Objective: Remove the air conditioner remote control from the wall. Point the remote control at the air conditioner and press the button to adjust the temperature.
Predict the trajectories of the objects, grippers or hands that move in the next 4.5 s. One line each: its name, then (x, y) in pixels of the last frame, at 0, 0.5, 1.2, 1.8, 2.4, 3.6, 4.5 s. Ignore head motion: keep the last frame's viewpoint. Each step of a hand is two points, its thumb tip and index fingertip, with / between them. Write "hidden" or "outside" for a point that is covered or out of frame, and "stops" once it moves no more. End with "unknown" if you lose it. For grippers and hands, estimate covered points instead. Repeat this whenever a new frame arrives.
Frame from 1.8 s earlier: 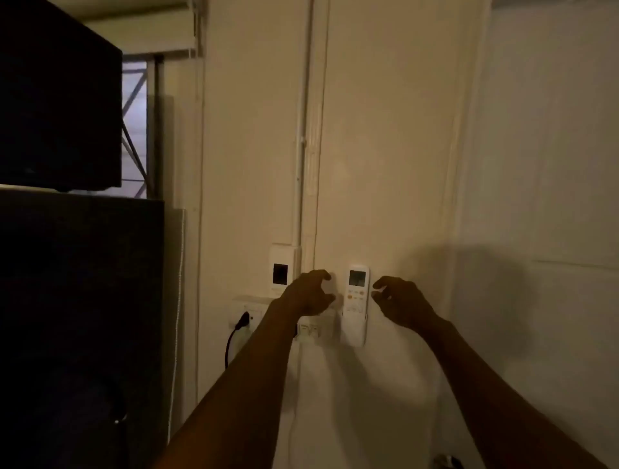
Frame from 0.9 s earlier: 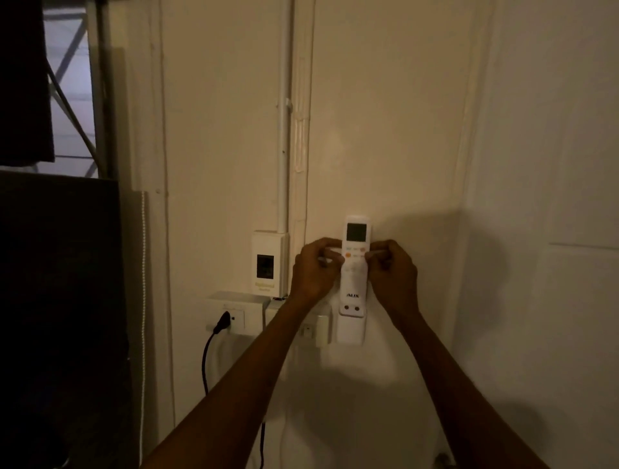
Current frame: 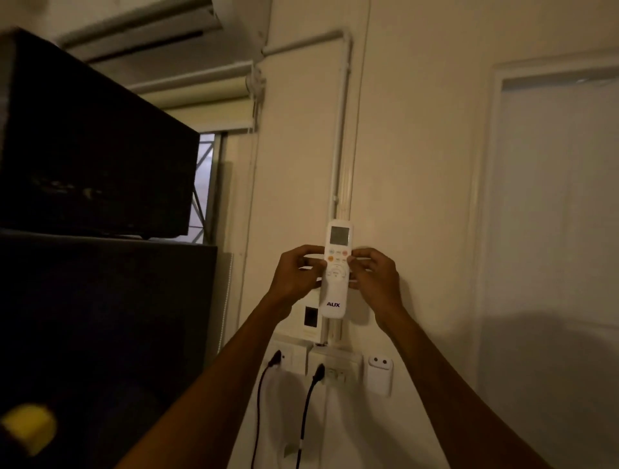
white AUX air conditioner remote control: (337, 269) (260, 234) outside hidden hidden hidden hidden
left hand: (324, 263)/(326, 251) (250, 227)/(250, 212) outside unknown
right hand: (350, 259)/(351, 257) (278, 221)/(282, 221) (31, 112)/(66, 122) outside unknown

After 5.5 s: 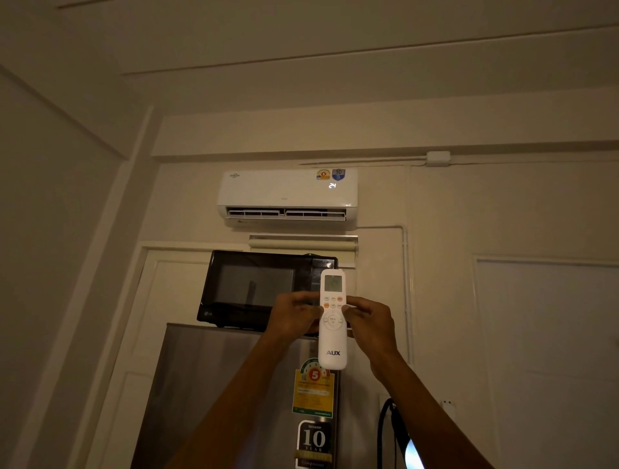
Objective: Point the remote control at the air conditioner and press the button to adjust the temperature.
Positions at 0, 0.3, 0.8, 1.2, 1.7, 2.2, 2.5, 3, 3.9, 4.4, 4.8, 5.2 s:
white AUX air conditioner remote control: (333, 319) (331, 320) (330, 320) (330, 320) (330, 323) (330, 323) (332, 323) (333, 326) (361, 328) (392, 332) (432, 331) (457, 341)
left hand: (323, 309)/(323, 295) (322, 311)/(320, 297) (320, 309)/(319, 297) (320, 311)/(319, 297) (320, 313)/(319, 299) (319, 314)/(319, 299) (321, 314)/(321, 300) (323, 316)/(324, 301) (351, 320)/(349, 305) (384, 324)/(379, 310) (428, 325)/(420, 312) (454, 338)/(446, 326)
right hand: (340, 307)/(342, 298) (339, 309)/(341, 300) (338, 308)/(341, 299) (337, 309)/(341, 300) (336, 311)/(340, 303) (337, 312)/(340, 304) (339, 313)/(342, 304) (341, 315)/(344, 307) (368, 318)/(369, 310) (399, 322)/(399, 314) (438, 324)/(436, 317) (464, 335)/(461, 327)

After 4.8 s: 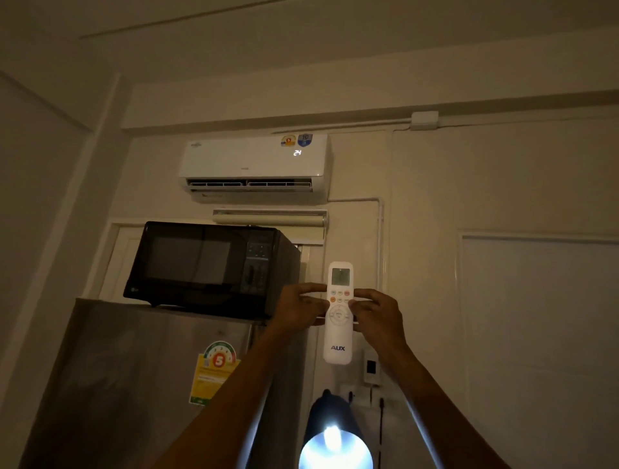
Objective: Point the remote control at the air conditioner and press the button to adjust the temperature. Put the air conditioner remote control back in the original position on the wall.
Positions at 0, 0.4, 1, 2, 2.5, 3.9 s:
white AUX air conditioner remote control: (339, 312) (389, 325) (423, 324) (422, 361) (417, 370) (416, 387)
left hand: (330, 304)/(329, 288) (384, 322)/(379, 307) (420, 320)/(411, 309) (418, 358)/(415, 348) (412, 368)/(409, 358) (411, 386)/(408, 379)
right hand: (349, 304)/(349, 294) (397, 318)/(397, 309) (428, 317)/(429, 311) (426, 357)/(426, 352) (423, 369)/(423, 363) (422, 386)/(422, 382)

